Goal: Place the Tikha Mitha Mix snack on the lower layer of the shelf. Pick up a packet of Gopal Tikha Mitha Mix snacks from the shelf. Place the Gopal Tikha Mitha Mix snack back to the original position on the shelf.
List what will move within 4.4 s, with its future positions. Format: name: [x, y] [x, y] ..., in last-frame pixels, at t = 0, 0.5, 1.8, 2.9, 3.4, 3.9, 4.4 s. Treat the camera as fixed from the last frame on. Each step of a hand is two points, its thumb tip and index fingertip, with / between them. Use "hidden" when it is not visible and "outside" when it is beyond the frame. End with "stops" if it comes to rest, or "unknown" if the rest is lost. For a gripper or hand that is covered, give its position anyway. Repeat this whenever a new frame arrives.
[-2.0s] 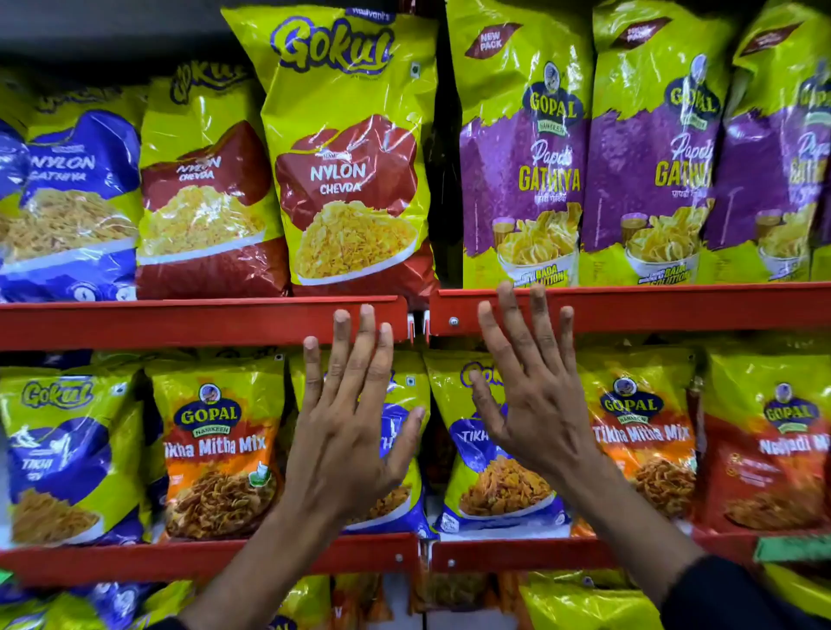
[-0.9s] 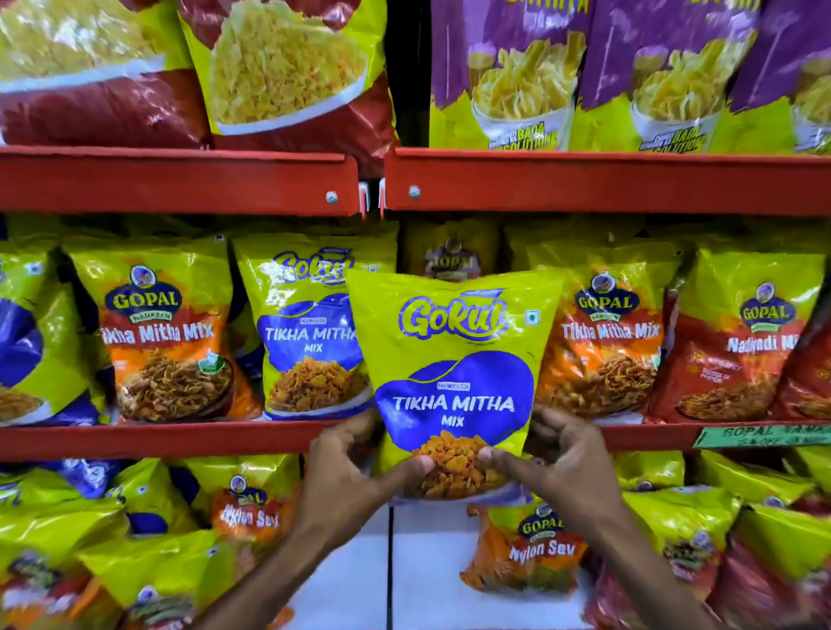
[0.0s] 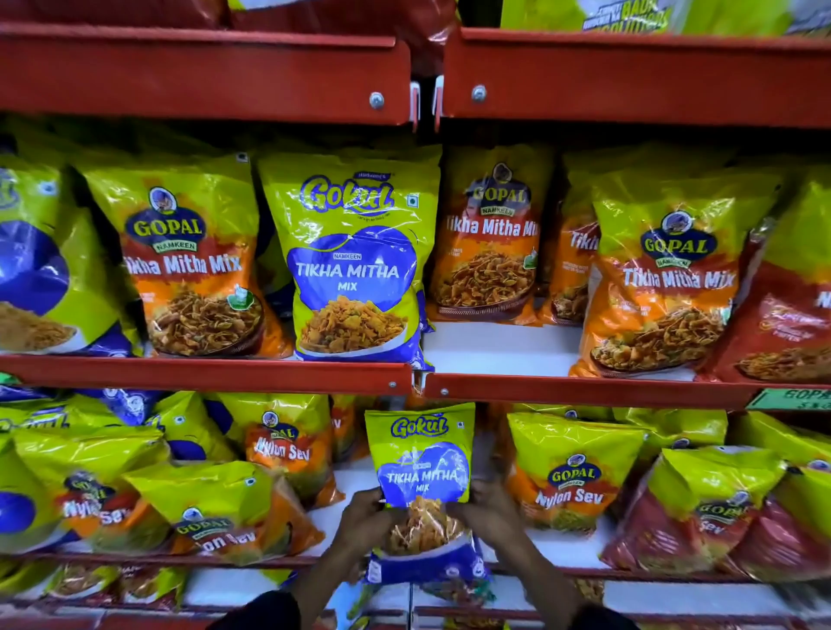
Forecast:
yellow and blue Gokul Tikha Mitha Mix packet: [423, 494] [427, 449] stops
yellow and orange Gopal Tikha Mitha Mix packet: [186, 257] [186, 257] [136, 250] [512, 275] [521, 277] [511, 278] [521, 268]
left hand: [410, 527]/[412, 517] [383, 464]/[378, 418] [147, 333]/[114, 297] [511, 306]/[489, 297] [494, 229]/[489, 188] [455, 186]/[471, 163] [497, 296]/[509, 241]
right hand: [438, 519]/[442, 506] [459, 444]/[457, 402] [192, 332]/[211, 286] [531, 309]/[535, 299] [582, 232]/[585, 206] [578, 205]/[570, 202] [540, 273]/[551, 214]

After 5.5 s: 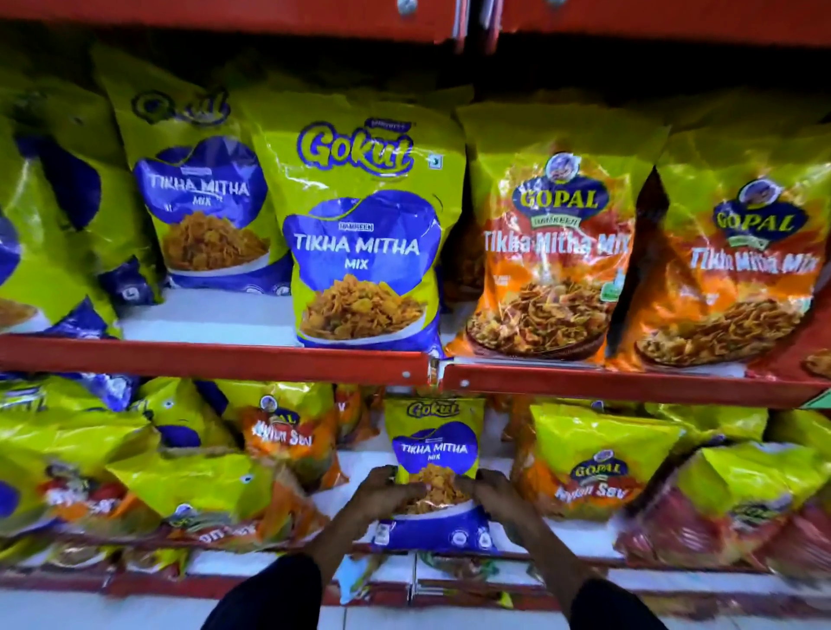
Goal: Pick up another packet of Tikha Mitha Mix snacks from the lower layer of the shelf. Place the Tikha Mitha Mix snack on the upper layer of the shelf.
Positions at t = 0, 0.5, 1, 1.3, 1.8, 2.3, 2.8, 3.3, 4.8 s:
yellow and blue Gokul Tikha Mitha Mix packet: [435, 473] [440, 485] [401, 351] [221, 295] [178, 227] [138, 235] [171, 238] [165, 229] [154, 222]
left hand: [441, 491]/[415, 500] [415, 552]/[395, 488] [367, 457]/[347, 389] [187, 375]/[180, 339] [159, 272]/[150, 256] [53, 147]/[42, 105] [55, 119]/[61, 106] [154, 248]/[125, 180] [427, 145]/[438, 122]
right hand: [455, 479]/[465, 494] [458, 550]/[474, 485] [434, 448]/[451, 382] [242, 366]/[278, 314] [180, 269]/[215, 244] [155, 143]/[138, 94] [219, 134]/[222, 126] [192, 252]/[182, 175] [494, 189]/[514, 131]

